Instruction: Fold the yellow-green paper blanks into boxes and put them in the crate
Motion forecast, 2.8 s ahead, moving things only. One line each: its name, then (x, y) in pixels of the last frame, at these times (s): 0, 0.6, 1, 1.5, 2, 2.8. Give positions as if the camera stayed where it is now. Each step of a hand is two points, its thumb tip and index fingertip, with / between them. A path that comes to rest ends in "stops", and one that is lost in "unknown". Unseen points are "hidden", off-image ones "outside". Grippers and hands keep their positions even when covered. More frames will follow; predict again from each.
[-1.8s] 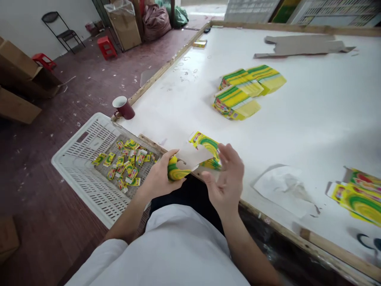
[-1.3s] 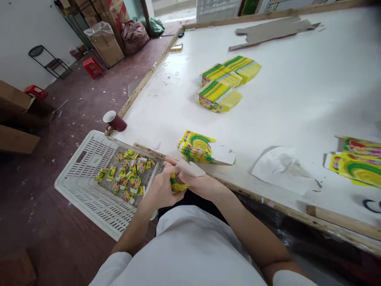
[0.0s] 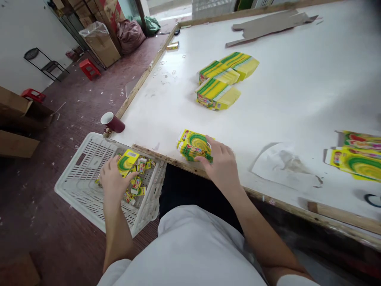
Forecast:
yellow-green paper box: (198, 145) (159, 168) (168, 160) (167, 165) (154, 176) (166, 167)
left hand: (138, 167)/(124, 156) (140, 166)/(162, 158) (156, 160)/(164, 154) (156, 159)/(157, 157) (153, 183)/(151, 163) (176, 178)/(167, 151)
right hand: (196, 156)/(202, 140) (170, 186)/(170, 167) (173, 173)/(168, 157) (173, 167)/(176, 175) (177, 175)/(165, 171) (177, 173)/(164, 170)

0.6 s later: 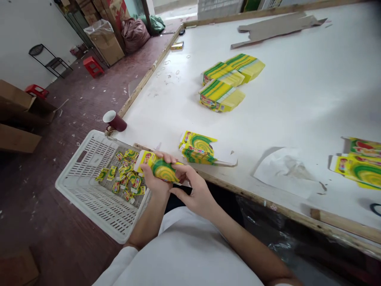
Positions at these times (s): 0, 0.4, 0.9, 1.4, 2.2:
yellow-green paper box: (161, 168) (169, 160) (168, 165) (155, 176) (167, 168)
left hand: (142, 166)/(164, 158) (158, 160)/(166, 154) (157, 159)/(158, 157) (155, 183)/(153, 163) (177, 178)/(169, 151)
right hand: (171, 187)/(171, 167) (174, 174)/(170, 158) (175, 167)/(177, 175) (179, 176)/(166, 171) (179, 175)/(166, 171)

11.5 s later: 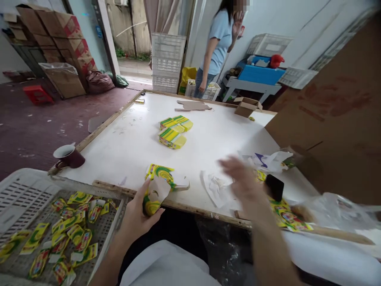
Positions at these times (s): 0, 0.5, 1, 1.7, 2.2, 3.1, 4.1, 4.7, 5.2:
yellow-green paper box: (154, 196) (141, 209) (149, 201) (149, 201) (125, 194) hidden hidden hidden hidden
yellow-green paper box: (163, 175) (163, 175) (163, 175) (163, 175) (164, 173) (161, 174) (139, 193) (153, 191) (165, 198)
left hand: (158, 206)/(148, 181) (146, 211)/(138, 195) (149, 202)/(145, 187) (148, 209)/(149, 192) (128, 204)/(121, 188) unknown

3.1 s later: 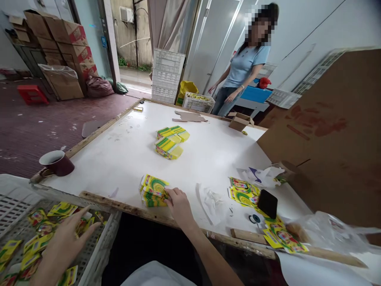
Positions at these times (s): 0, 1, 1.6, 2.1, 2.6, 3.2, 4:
yellow-green paper box: (157, 187) (132, 209) (147, 206) (160, 215) (144, 221) (143, 211) (78, 217)
right hand: (169, 201)/(164, 192) (145, 227)/(149, 215) (167, 206)/(160, 205) (165, 206)/(163, 186) (150, 228)/(144, 202) (155, 220)/(149, 210) (165, 197)/(165, 188)

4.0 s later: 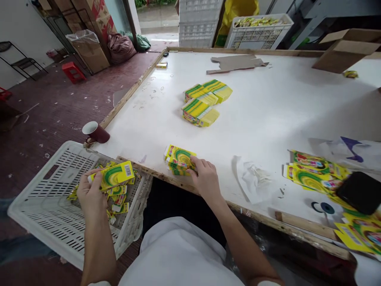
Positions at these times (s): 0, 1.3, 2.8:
yellow-green paper box: (182, 157) (171, 177) (172, 175)
left hand: (102, 170)/(98, 171) (150, 174)/(155, 168) (176, 185)/(157, 164)
right hand: (190, 166)/(190, 157) (179, 184)/(174, 179) (184, 178)/(179, 164)

